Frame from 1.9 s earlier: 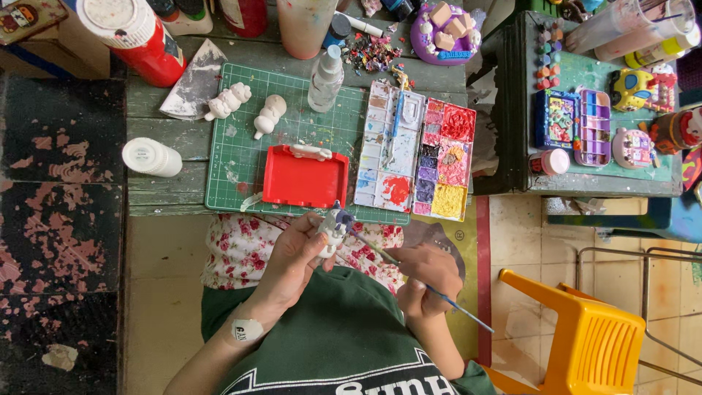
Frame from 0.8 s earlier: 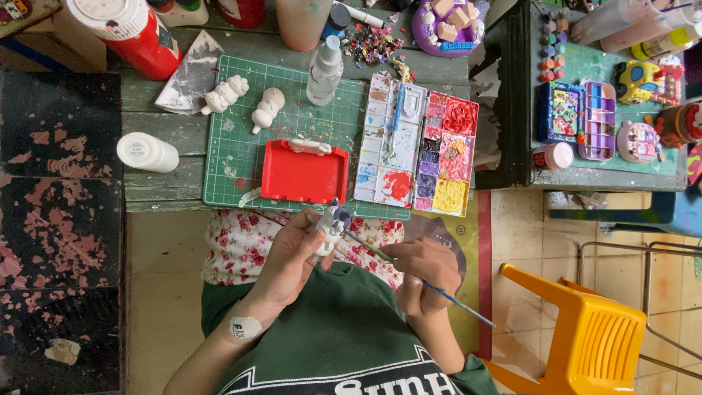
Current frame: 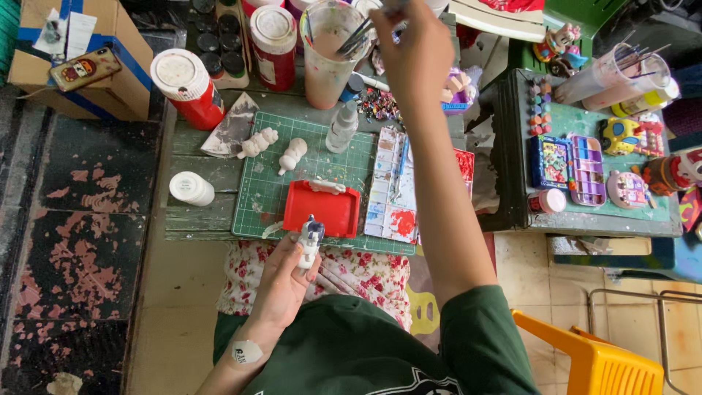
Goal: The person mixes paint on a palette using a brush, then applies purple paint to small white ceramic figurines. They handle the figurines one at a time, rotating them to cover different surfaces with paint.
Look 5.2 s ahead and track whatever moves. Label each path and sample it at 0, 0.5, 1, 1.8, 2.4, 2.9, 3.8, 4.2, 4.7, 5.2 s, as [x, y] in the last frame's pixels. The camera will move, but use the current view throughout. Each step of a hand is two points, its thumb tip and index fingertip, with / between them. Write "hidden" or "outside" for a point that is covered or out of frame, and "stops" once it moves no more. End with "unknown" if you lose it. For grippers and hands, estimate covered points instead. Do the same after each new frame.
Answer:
white figurine partly painted purple: [309, 242] [312, 244] [328, 251] [331, 252] [340, 257] [345, 262] [347, 264] [347, 263] [346, 260] [346, 257]
long blue-handled paintbrush: [384, 22] [490, 159] [475, 250] [470, 247] [471, 271] [434, 278] [438, 276] [437, 279] [438, 294] [441, 291]
left hand: [298, 246]/[308, 237] [301, 248]/[314, 244] [317, 253]/[327, 250] [320, 256]/[328, 253] [327, 259]/[338, 260] [335, 260]/[345, 264] [335, 261]/[345, 264] [336, 262]/[344, 264] [335, 263]/[342, 260] [338, 265]/[341, 258]
right hand: [370, 15]/[387, 14] [473, 143]/[475, 143] [478, 244]/[472, 244] [474, 244]/[466, 242] [461, 263]/[463, 262] [425, 275]/[424, 270] [428, 271]/[429, 266] [428, 273]/[429, 269] [421, 281]/[422, 278] [423, 280]/[419, 280]

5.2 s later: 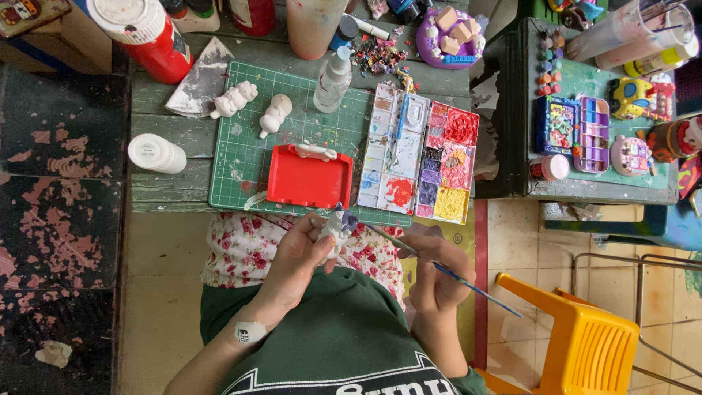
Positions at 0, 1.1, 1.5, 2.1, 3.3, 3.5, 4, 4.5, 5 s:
white figurine partly painted purple: [338, 229] [338, 228] [337, 228] [337, 228] [337, 230] [340, 231] [310, 212] [325, 214] [337, 224]
long blue-handled paintbrush: [440, 268] [430, 271] [430, 274] [428, 269] [437, 262] [439, 259] [472, 193] [472, 211] [455, 251]
left hand: [330, 238]/[332, 230] [341, 245]/[328, 231] [344, 245]/[328, 229] [346, 246]/[331, 229] [328, 242]/[334, 236] [327, 240]/[337, 237] [291, 216]/[309, 221] [305, 224]/[323, 216] [316, 228]/[336, 228]
right hand: [421, 256]/[417, 256] [410, 256]/[414, 253] [409, 256]/[415, 251] [413, 256]/[417, 249] [423, 256]/[421, 249] [429, 255]/[427, 247] [477, 186]/[477, 187] [458, 203]/[459, 202] [453, 248]/[449, 243]

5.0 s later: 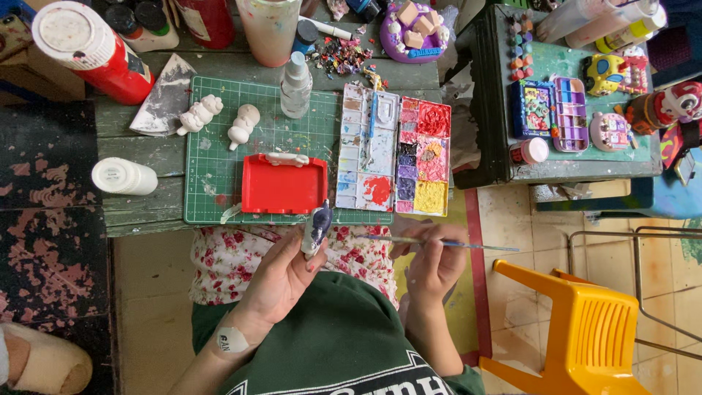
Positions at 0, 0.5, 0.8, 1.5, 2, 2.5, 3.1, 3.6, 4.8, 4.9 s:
long blue-handled paintbrush: [437, 242] [405, 277] [403, 274] [406, 276] [411, 272] [421, 254] [418, 262] [405, 277] [421, 268] [419, 277]
left hand: [297, 234]/[317, 232] [300, 237]/[315, 228] [300, 237]/[316, 227] [303, 239]/[316, 230] [302, 239]/[317, 230] [307, 241]/[314, 233] [306, 239]/[318, 230] [303, 239]/[314, 232] [324, 251]/[313, 232] [325, 252]/[313, 233]
right hand: [433, 240]/[430, 236] [384, 259]/[382, 255] [384, 258]/[383, 255] [388, 258]/[387, 257] [392, 257]/[389, 254] [407, 245]/[403, 236] [403, 250]/[399, 242] [390, 262]/[387, 256] [405, 259]/[399, 257] [399, 261]/[398, 256]

